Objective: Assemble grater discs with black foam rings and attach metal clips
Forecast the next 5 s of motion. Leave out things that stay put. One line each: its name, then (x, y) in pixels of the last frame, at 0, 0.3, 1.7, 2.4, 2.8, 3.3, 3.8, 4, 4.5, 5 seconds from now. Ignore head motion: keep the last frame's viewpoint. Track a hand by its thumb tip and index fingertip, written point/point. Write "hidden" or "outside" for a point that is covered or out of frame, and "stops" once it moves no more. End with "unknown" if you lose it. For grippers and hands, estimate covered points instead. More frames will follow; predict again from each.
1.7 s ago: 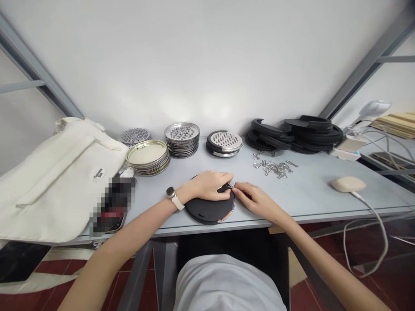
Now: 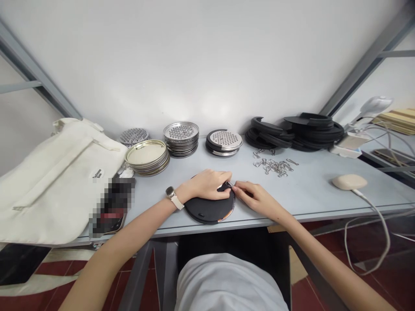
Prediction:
left hand: (230, 191)/(227, 185) (230, 191)/(227, 185) (230, 191)/(227, 186) (231, 184)/(228, 183) (232, 192)/(229, 183) (232, 186)/(228, 185) (229, 181)/(228, 183) (231, 194)/(229, 184) (230, 190)/(227, 185) (232, 190)/(228, 185)
right hand: (235, 188)/(240, 198) (235, 188)/(241, 198) (236, 187)/(242, 196) (234, 188)/(238, 196) (235, 188)/(239, 197) (235, 187)/(239, 197) (235, 188)/(237, 197) (235, 189)/(237, 198) (241, 186)/(239, 189) (147, 226)/(147, 224)

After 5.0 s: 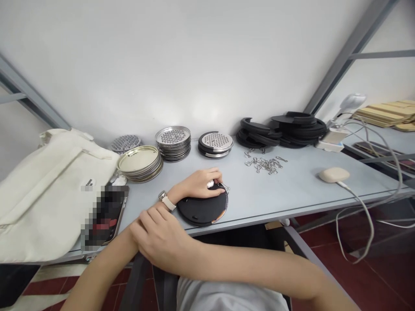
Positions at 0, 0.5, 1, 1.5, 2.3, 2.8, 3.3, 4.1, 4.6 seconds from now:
left hand: (224, 191)/(220, 187) (224, 191)/(219, 186) (224, 191)/(220, 187) (223, 191)/(221, 188) (225, 190)/(222, 191) (224, 190)/(223, 189) (222, 190)/(225, 180) (224, 190)/(226, 181) (225, 190)/(221, 186)
right hand: (140, 233)/(140, 232) (136, 212)/(140, 212) (136, 213)/(141, 213) (147, 213)/(146, 213) (232, 191)/(231, 191) (232, 189)/(232, 197) (228, 186)/(231, 194) (228, 189)/(227, 196) (228, 190)/(229, 197)

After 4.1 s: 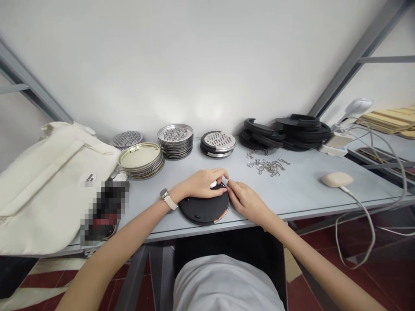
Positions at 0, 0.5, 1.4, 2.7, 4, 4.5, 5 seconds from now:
left hand: (225, 190)/(228, 181) (227, 191)/(222, 186) stops

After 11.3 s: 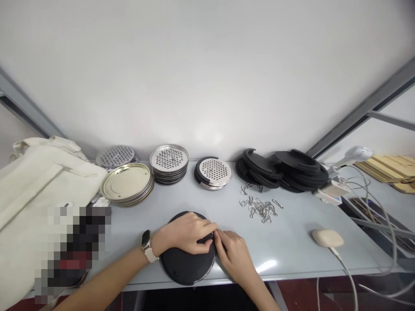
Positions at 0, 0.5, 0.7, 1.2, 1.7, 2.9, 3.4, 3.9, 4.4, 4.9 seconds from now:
black round disc holder: (187, 251) (188, 251) (188, 252) (188, 251) (188, 251) (189, 251) (189, 249) (188, 249) (186, 244) (179, 225)
small metal clip: (213, 234) (214, 233) (214, 233) (215, 233) (215, 233) (215, 232) (214, 231) (214, 234) (210, 225) (198, 203)
left hand: (209, 241)/(208, 236) (210, 242)/(207, 238) (210, 242)/(207, 237) (210, 242)/(207, 237) (210, 241)/(208, 236) (210, 242)/(208, 235) (209, 242)/(208, 235) (211, 244)/(211, 232) (206, 236)/(208, 226) (195, 209)/(193, 206)
right hand: (216, 234)/(217, 245) (217, 238)/(216, 244) (216, 238)/(217, 246) (217, 238)/(218, 247) (217, 240)/(220, 248) (216, 236)/(220, 248) (216, 238)/(218, 248) (217, 239)/(220, 251) (215, 231)/(213, 237) (201, 206)/(204, 214)

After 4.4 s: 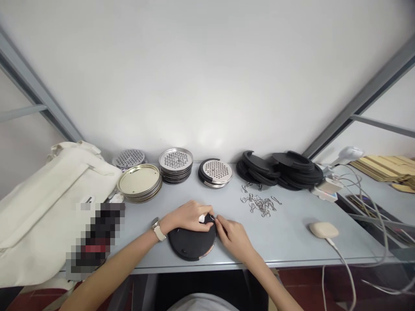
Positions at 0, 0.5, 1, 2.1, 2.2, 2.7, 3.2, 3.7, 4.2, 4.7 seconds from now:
black round disc holder: (192, 233) (185, 217) stops
small metal clip: (213, 218) (202, 199) stops
left hand: (210, 226)/(212, 217) (199, 204)/(198, 201) (200, 204)/(198, 201) (202, 205)/(199, 201) (202, 205)/(199, 201) (201, 204)/(199, 202) (201, 203)/(198, 202) (201, 203)/(199, 201) (201, 204)/(201, 199) (201, 204)/(201, 199)
right hand: (218, 222)/(216, 228) (205, 201)/(208, 209) stops

